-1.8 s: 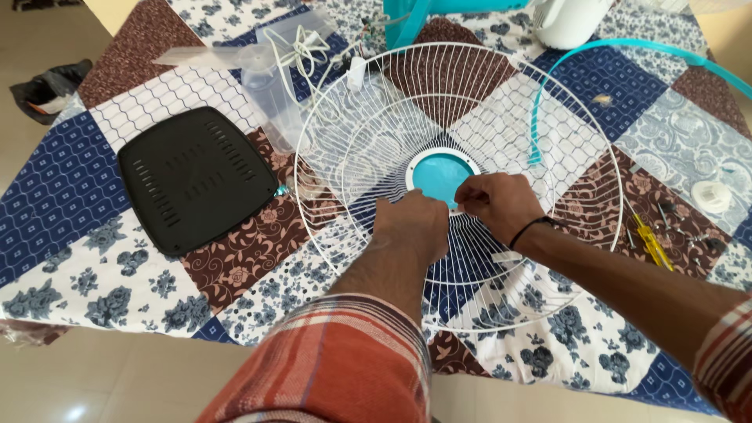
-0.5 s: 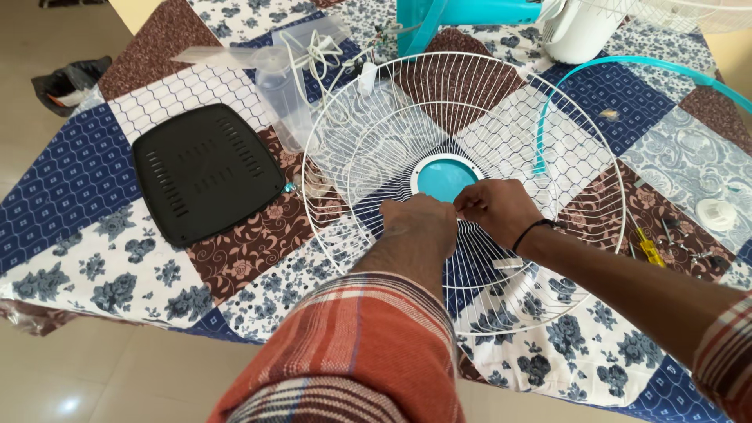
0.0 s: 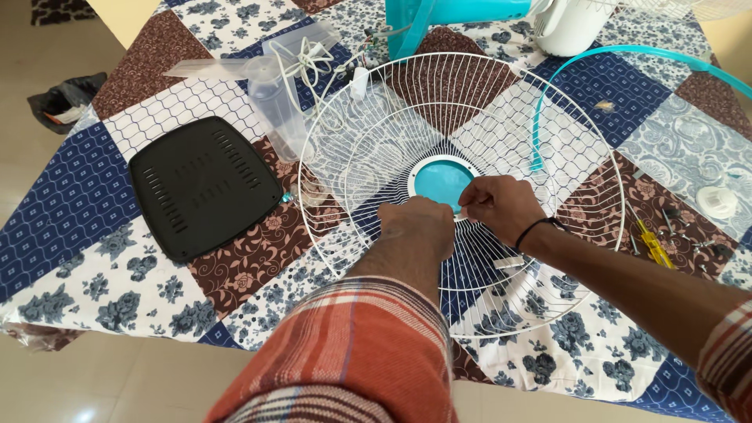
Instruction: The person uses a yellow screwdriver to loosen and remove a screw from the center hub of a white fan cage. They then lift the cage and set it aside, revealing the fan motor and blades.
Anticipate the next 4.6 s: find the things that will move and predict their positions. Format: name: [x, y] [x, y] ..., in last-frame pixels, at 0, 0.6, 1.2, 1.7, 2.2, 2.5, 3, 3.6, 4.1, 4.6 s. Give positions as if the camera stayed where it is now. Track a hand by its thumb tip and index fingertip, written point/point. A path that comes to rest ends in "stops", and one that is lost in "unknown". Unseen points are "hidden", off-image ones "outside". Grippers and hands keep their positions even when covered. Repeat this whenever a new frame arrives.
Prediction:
left hand: [440, 247]/[437, 232] [439, 249]/[436, 229] [438, 249]/[436, 230] [439, 248]/[437, 230] [436, 247]/[437, 228] [437, 246]/[437, 228] [437, 251]/[435, 229] [437, 247]/[433, 227] [443, 215]/[441, 198] [436, 207]/[440, 200]
right hand: [464, 215]/[467, 207] [459, 214]/[457, 209] [455, 214]/[456, 211] [455, 219]/[458, 214] [458, 215]/[456, 213] [457, 213]/[461, 212] [457, 217]/[456, 214] [481, 220]/[482, 210] [504, 223]/[500, 224] [501, 227]/[498, 228]

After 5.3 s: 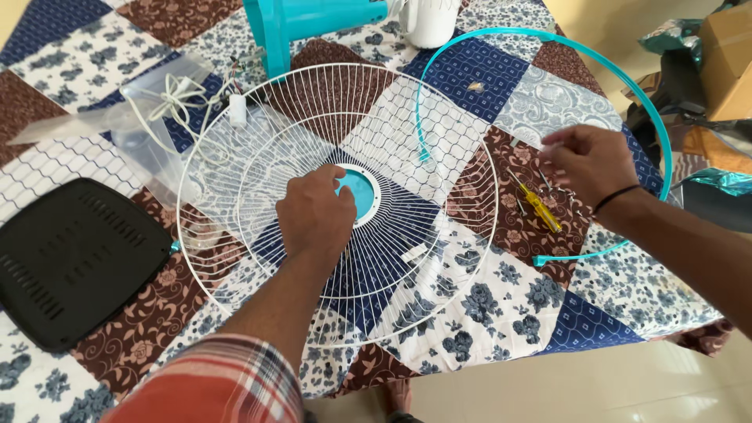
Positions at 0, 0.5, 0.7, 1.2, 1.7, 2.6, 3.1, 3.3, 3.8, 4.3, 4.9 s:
left hand: [345, 189]/[339, 176] [379, 175]/[376, 162] [392, 164]/[391, 148] [464, 148]/[468, 134] [395, 170]/[394, 156] [325, 221]/[328, 206] [319, 204]/[323, 193] [328, 204]/[332, 191] [344, 224]/[344, 208] [344, 229]/[341, 207] [356, 193]/[353, 186]
right hand: [546, 153]/[543, 147] [568, 199]/[571, 194] [590, 197]/[590, 191] [571, 191]/[570, 184] [565, 184]/[560, 186] [400, 156]/[399, 151] [381, 163]/[381, 158] [378, 164]/[376, 158] [374, 162]/[372, 157] [372, 168]/[375, 161] [411, 175]/[407, 162]

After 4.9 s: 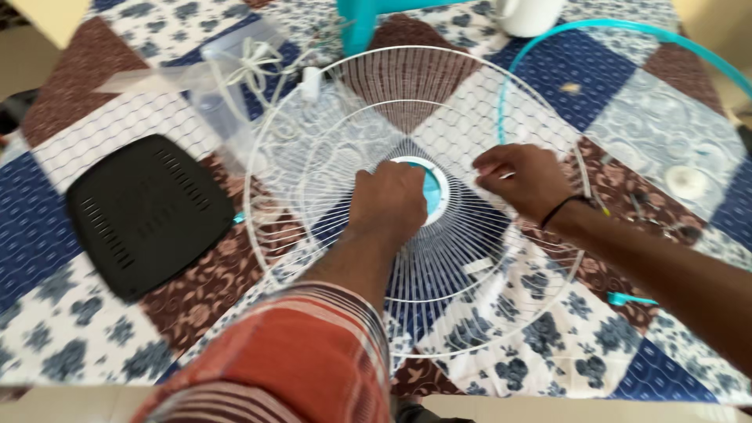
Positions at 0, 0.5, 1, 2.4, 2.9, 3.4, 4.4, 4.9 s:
left hand: [415, 193]/[413, 184] [420, 149]/[407, 145] [412, 152]/[411, 151] [434, 192]/[432, 187] [420, 200]/[419, 191] [699, 164]/[707, 135] [366, 192]/[364, 184] [360, 181]/[359, 176]
right hand: [477, 182]/[475, 167] [478, 206]/[470, 185] [533, 172]/[522, 164] [634, 216]/[633, 215] [666, 198]/[659, 202] [704, 166]/[675, 172] [521, 187]/[498, 191] [482, 169]/[466, 178]

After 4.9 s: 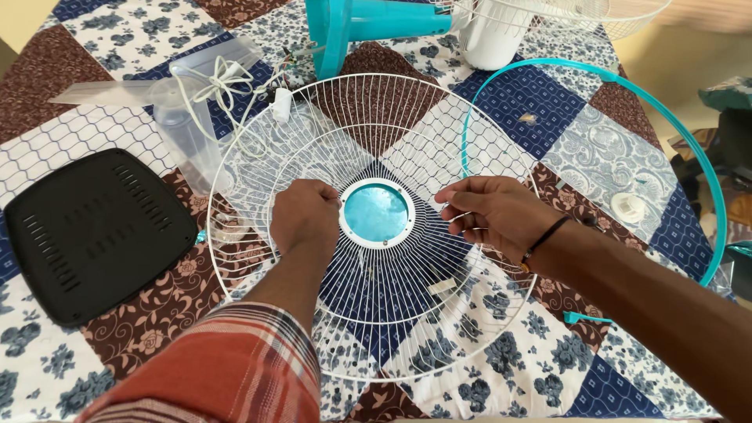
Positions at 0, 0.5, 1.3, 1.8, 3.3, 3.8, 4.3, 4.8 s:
yellow screwdriver: [585, 259] [585, 259] [585, 259] [585, 259] [570, 252] [600, 238] [580, 138] [465, 164]
left hand: [337, 203]/[336, 198] [339, 199]/[340, 194] [335, 207]/[334, 192] [381, 200]/[379, 186] [404, 213]/[402, 208] [388, 230]/[384, 214] [349, 244]/[352, 225] [289, 236]/[298, 224]
right hand: [453, 196]/[439, 203] [444, 191]/[430, 199] [461, 199]/[446, 205] [553, 194]/[541, 196] [578, 269]/[583, 258] [605, 250]/[602, 245] [605, 139]/[586, 141] [484, 155]/[473, 161]

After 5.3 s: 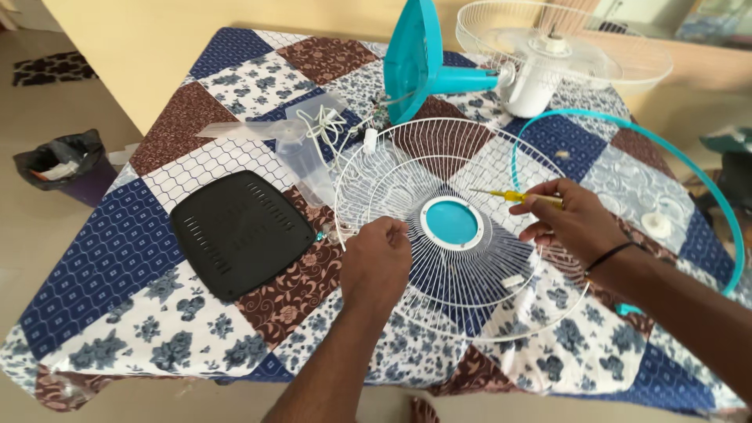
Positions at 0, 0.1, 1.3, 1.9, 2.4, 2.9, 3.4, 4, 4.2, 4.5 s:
yellow screwdriver: [516, 196] [514, 197] [523, 199] [525, 212] [518, 227] [515, 230] [512, 228] [511, 225] stops
left hand: [403, 235]/[403, 230] [403, 240]/[404, 235] [474, 264]/[462, 243] [470, 282]/[469, 245] stops
right hand: [532, 199]/[529, 199] [531, 200]/[528, 199] [531, 195]/[518, 188] [531, 212]/[520, 203] [529, 224]/[513, 218] [522, 225]/[506, 219] [518, 223]/[505, 218] [518, 220]/[504, 217] [515, 219]/[504, 217] [504, 220]/[501, 216]

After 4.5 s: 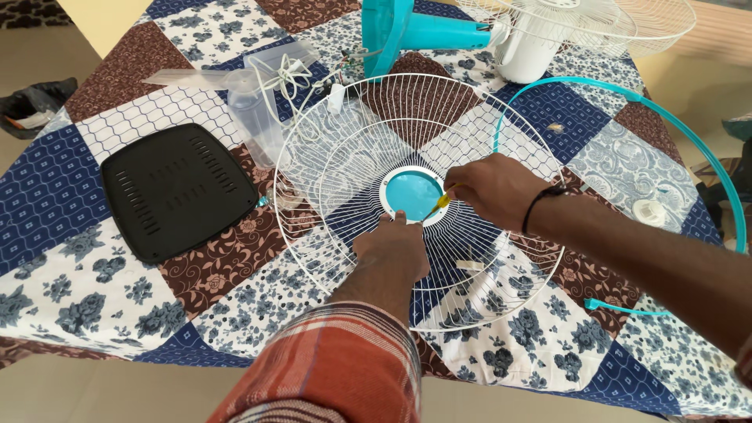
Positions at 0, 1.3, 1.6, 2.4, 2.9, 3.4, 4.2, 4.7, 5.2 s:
yellow screwdriver: [444, 201] [461, 201] [453, 206] [452, 204] [443, 202] [449, 202] [452, 204] [451, 203] [443, 205]
left hand: [412, 264]/[414, 222] [407, 274]/[412, 230] [403, 273]/[412, 237] [393, 280]/[413, 242] [397, 277]/[406, 249] [411, 231]/[403, 207] [397, 258]/[394, 242] [396, 226]/[386, 199] [385, 184]/[365, 151]
right hand: [450, 196]/[449, 191] [474, 201]/[468, 195] [467, 203]/[457, 196] [464, 196]/[458, 195] [444, 190]/[456, 191] [450, 184]/[473, 203] [467, 198]/[459, 193] [463, 199]/[456, 193] [454, 198]/[448, 194]

